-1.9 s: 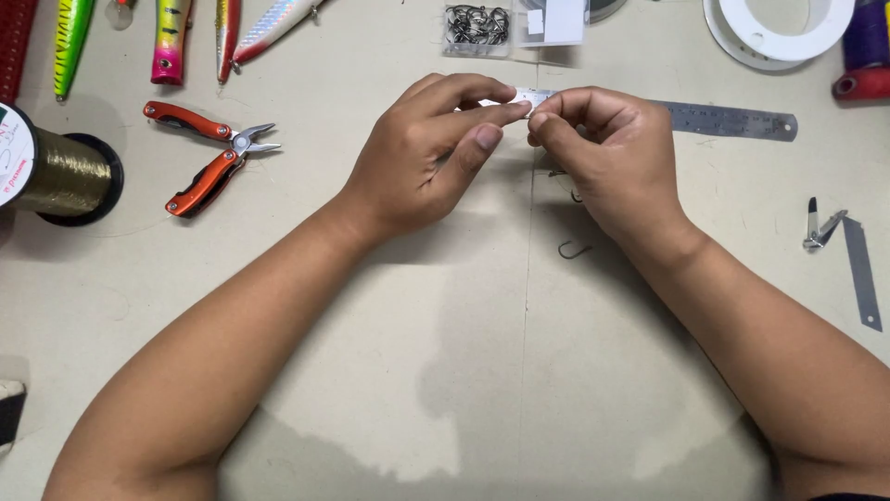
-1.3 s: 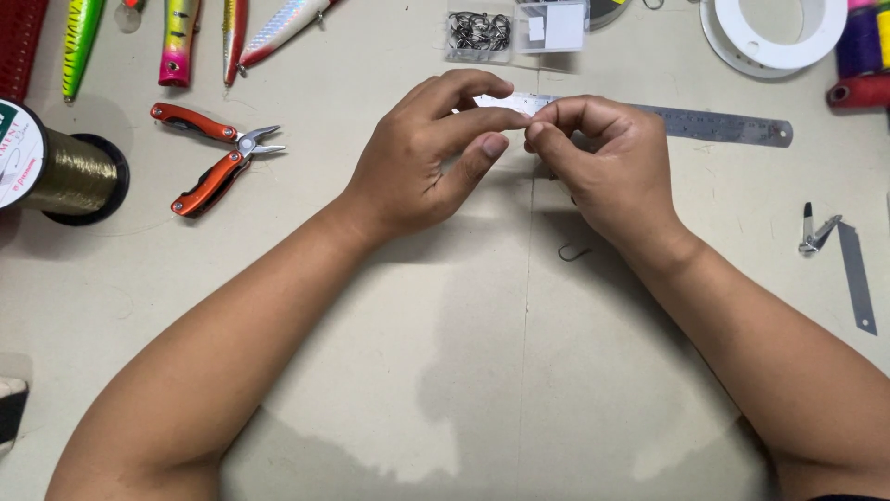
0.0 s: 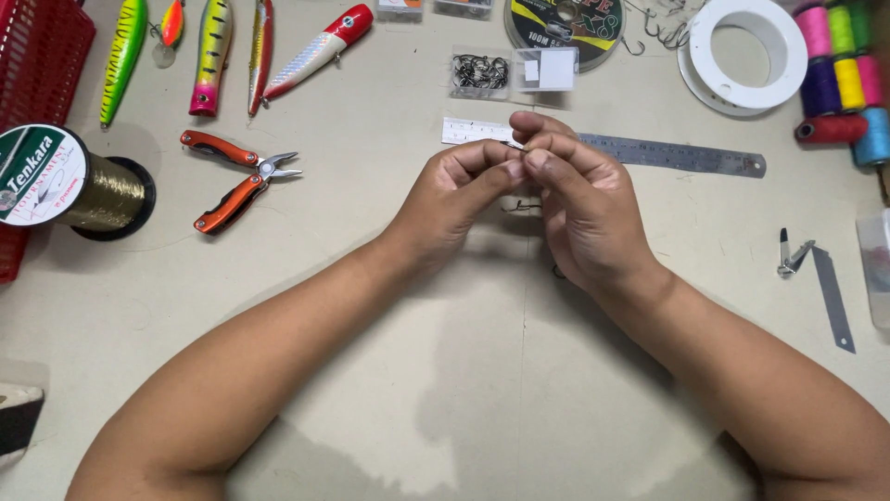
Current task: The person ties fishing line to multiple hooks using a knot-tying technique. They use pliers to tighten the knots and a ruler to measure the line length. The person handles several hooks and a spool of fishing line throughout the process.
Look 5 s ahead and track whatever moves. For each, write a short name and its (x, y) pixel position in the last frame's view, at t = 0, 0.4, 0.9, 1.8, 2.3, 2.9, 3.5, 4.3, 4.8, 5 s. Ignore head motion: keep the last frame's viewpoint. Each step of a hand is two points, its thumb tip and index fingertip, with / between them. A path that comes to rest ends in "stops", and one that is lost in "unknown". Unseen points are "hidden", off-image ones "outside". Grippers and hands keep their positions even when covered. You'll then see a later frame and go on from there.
dark fishing hook: (513, 145) (510, 153) (508, 151) (505, 155) (507, 163) (510, 173) (514, 176) (513, 173) (507, 166) (505, 163)
fishing line with tied hooks: (527, 207) (519, 214) (517, 213) (526, 229) (525, 231) (521, 230) (521, 227) (519, 225) (519, 236) (524, 232)
left hand: (517, 169)/(526, 173) (515, 171)/(512, 177) (514, 169)/(511, 181) (516, 161)/(515, 136) (508, 160)/(519, 163) stops
right hand: (533, 157)/(523, 161) (531, 165)/(518, 168) (530, 163)/(521, 160) (526, 156)/(525, 154) (512, 171)/(508, 165) (518, 172)/(519, 202) (535, 175)/(540, 206) (540, 174)/(544, 205) (522, 165)/(508, 162) (521, 167)/(508, 174)

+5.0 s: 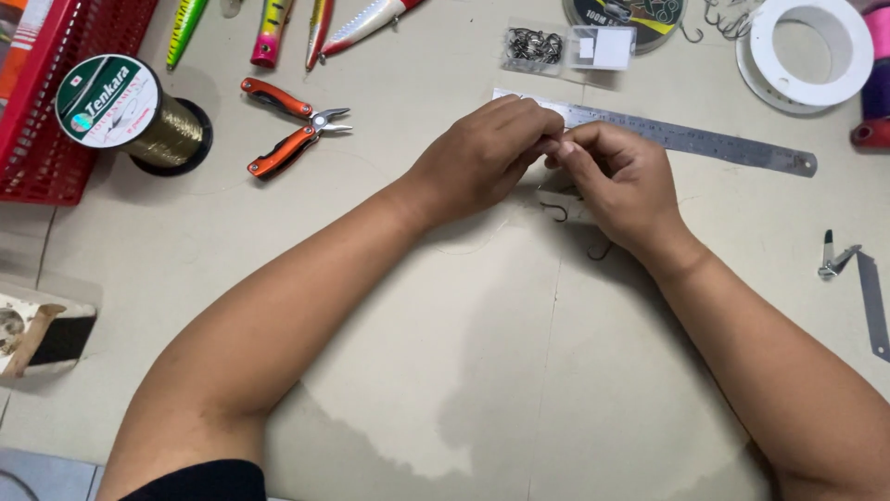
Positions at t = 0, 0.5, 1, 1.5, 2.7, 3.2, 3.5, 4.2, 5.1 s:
orange-handled pliers: (295, 127) (295, 127) (295, 127) (295, 127) hidden (295, 130) (323, 77) (509, 123) (513, 122)
dark fishing hook: (548, 138) (543, 133) (533, 142) (539, 150) (550, 127) (571, 139) (571, 136) (572, 116) (579, 116)
left hand: (549, 133)/(557, 140) (537, 132)/(534, 129) (520, 143)/(531, 121) (517, 148)/(526, 147) (365, 102)/(358, 75) (300, 152)/(292, 108) (325, 100)/(327, 59) (518, 132)/(509, 118) (524, 132)/(512, 115)
right hand: (563, 144)/(548, 151) (550, 144)/(551, 144) (549, 147)/(552, 149) (556, 155)/(560, 172) (572, 134)/(568, 143) (591, 151)/(593, 155) (594, 147)/(597, 152) (583, 135)/(578, 137) (578, 135)/(586, 145)

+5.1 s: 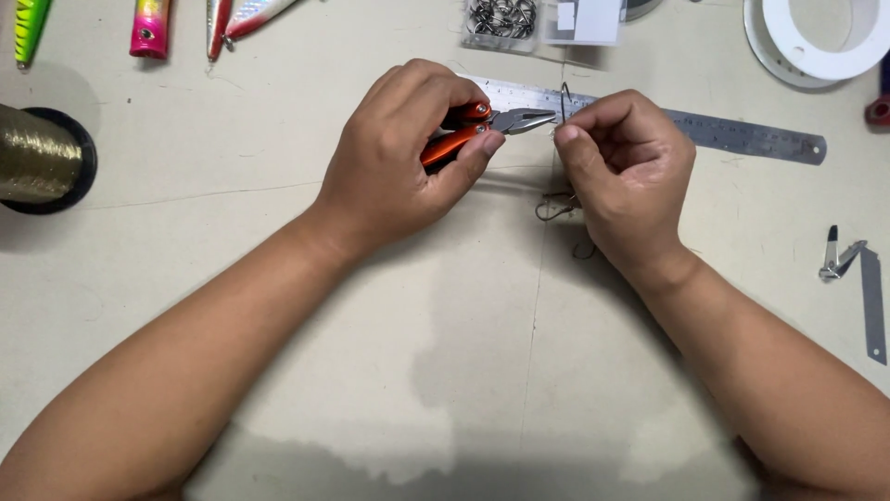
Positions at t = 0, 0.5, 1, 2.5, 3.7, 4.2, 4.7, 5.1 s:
orange-handled pliers: (480, 129) (478, 129) (480, 129) (453, 120) (250, 93) stops
metal nail clipper: (836, 259) (836, 259) (836, 259) (836, 259) (836, 259) (856, 232) (877, 204) (715, 162)
dark fishing hook: (565, 100) (567, 98) (555, 102) (526, 106) hidden (533, 118) (533, 108) (529, 116)
fishing line with tied hooks: (559, 207) (558, 207) (557, 207) (564, 222) (560, 242) (570, 226) (578, 235) (566, 232)
left hand: (496, 133)/(479, 109) (494, 134)/(475, 108) (494, 132)/(474, 108) (467, 129)/(448, 106) (528, 146)/(536, 143) (517, 122)/(529, 94) (520, 110)/(529, 88) (511, 115)/(519, 97)
right hand: (563, 125)/(573, 137) (567, 124)/(574, 135) (556, 131)/(565, 144) (546, 130)/(528, 139) (553, 159)/(530, 169) (863, 196)/outside (871, 225)/(875, 225) (719, 176)/(765, 96)

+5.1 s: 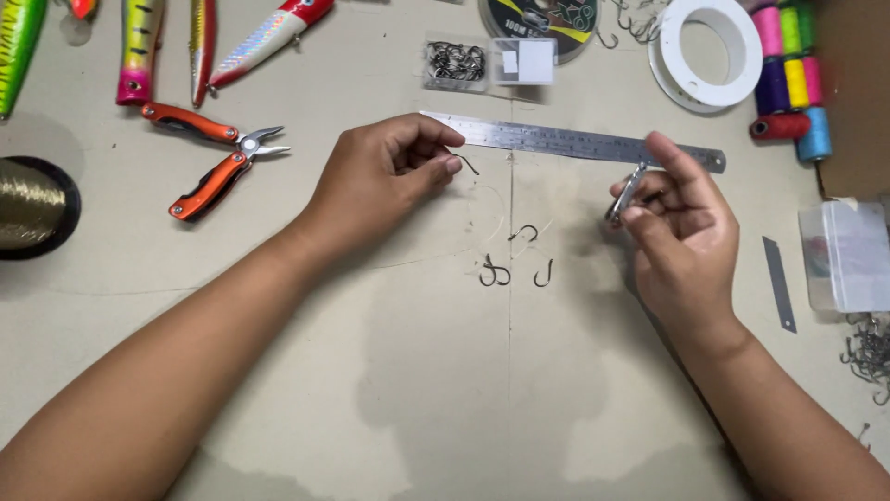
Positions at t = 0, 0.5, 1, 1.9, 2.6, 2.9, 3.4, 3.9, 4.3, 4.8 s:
metal nail clipper: (626, 195) (473, 135) (459, 147) (457, 169) (461, 171) (461, 171) (461, 171) (463, 172) (639, 82) (621, 297)
dark fishing hook: (469, 164) (447, 171) (446, 167) (442, 172) (442, 173) (443, 174) (442, 172) (441, 172) (445, 168) (439, 153)
fishing line with tied hooks: (510, 262) (486, 262) (481, 259) (474, 261) (474, 260) (475, 261) (476, 261) (475, 260) (482, 255) (491, 255)
left hand: (454, 165)/(459, 149) (433, 161)/(447, 161) (434, 154)/(447, 155) (433, 158)/(444, 161) (434, 157)/(443, 165) (433, 159)/(443, 164) (433, 157)/(443, 164) (431, 157)/(442, 163) (431, 154)/(443, 159) (427, 142)/(433, 145)
right hand: (630, 207)/(656, 141) (491, 142)/(486, 99) (477, 161)/(484, 118) (478, 181)/(494, 143) (483, 183)/(491, 146) (484, 179)/(487, 150) (480, 174)/(482, 160) (482, 175)/(485, 165) (670, 104)/(698, 25) (611, 322)/(604, 276)

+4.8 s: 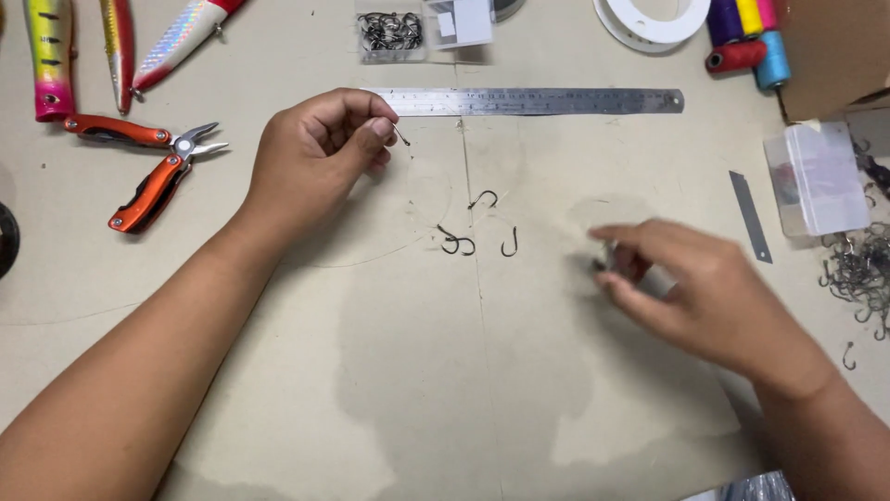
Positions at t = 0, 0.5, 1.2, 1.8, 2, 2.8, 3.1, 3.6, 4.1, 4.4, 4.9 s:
metal nail clipper: (606, 259) (530, 331) stops
dark fishing hook: (400, 135) (392, 136) (394, 133) (389, 133) (384, 132) (369, 130) (377, 123) (376, 126) (374, 130) (373, 140) (364, 141)
fishing line with tied hooks: (470, 234) (462, 237) (463, 232) (461, 232) (457, 233) (445, 231) (453, 224) (451, 227) (453, 232) (448, 241) (434, 248)
left hand: (386, 124)/(392, 127) (377, 124)/(384, 128) (378, 119)/(385, 120) (376, 119)/(380, 120) (370, 120)/(373, 120) (355, 117)/(359, 118) (365, 108)/(365, 113) (365, 109)/(366, 115) (361, 117)/(364, 118) (357, 128)/(364, 129) (345, 137)/(352, 131)
right hand: (601, 286)/(589, 239) (546, 203)/(564, 125) (656, 328)/(698, 269) (677, 293)/(719, 215) (642, 324)/(652, 226) (641, 334)/(577, 299) (727, 441)/(647, 457) (742, 409)/(623, 402) outside (664, 455)/(651, 470) (496, 357)/(515, 349)

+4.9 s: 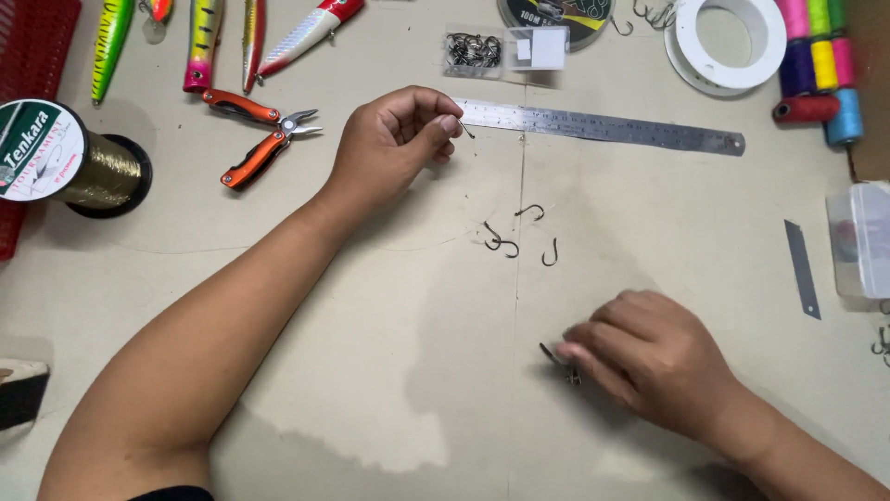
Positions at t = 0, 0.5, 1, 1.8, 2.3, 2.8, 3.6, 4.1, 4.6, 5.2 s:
dark fishing hook: (467, 131) hidden hidden hidden (488, 148) (523, 152) (527, 149) stops
fishing line with tied hooks: (513, 238) (509, 222) (518, 184) (561, 171) (568, 166) (597, 176) (603, 168) stops
left hand: (452, 124)/(458, 120) (438, 105)/(444, 106) (402, 84)/(406, 89) (469, 150)/(473, 118) (453, 136)/(453, 141) (447, 131)/(450, 133) (427, 113)/(435, 114) stops
right hand: (560, 349)/(579, 345) (557, 211)/(559, 207) (605, 189)/(594, 193) (653, 160)/(653, 161) (670, 156)/(668, 161) (711, 163)/(704, 171) (703, 143)/(697, 144) (698, 143)/(691, 145) stops

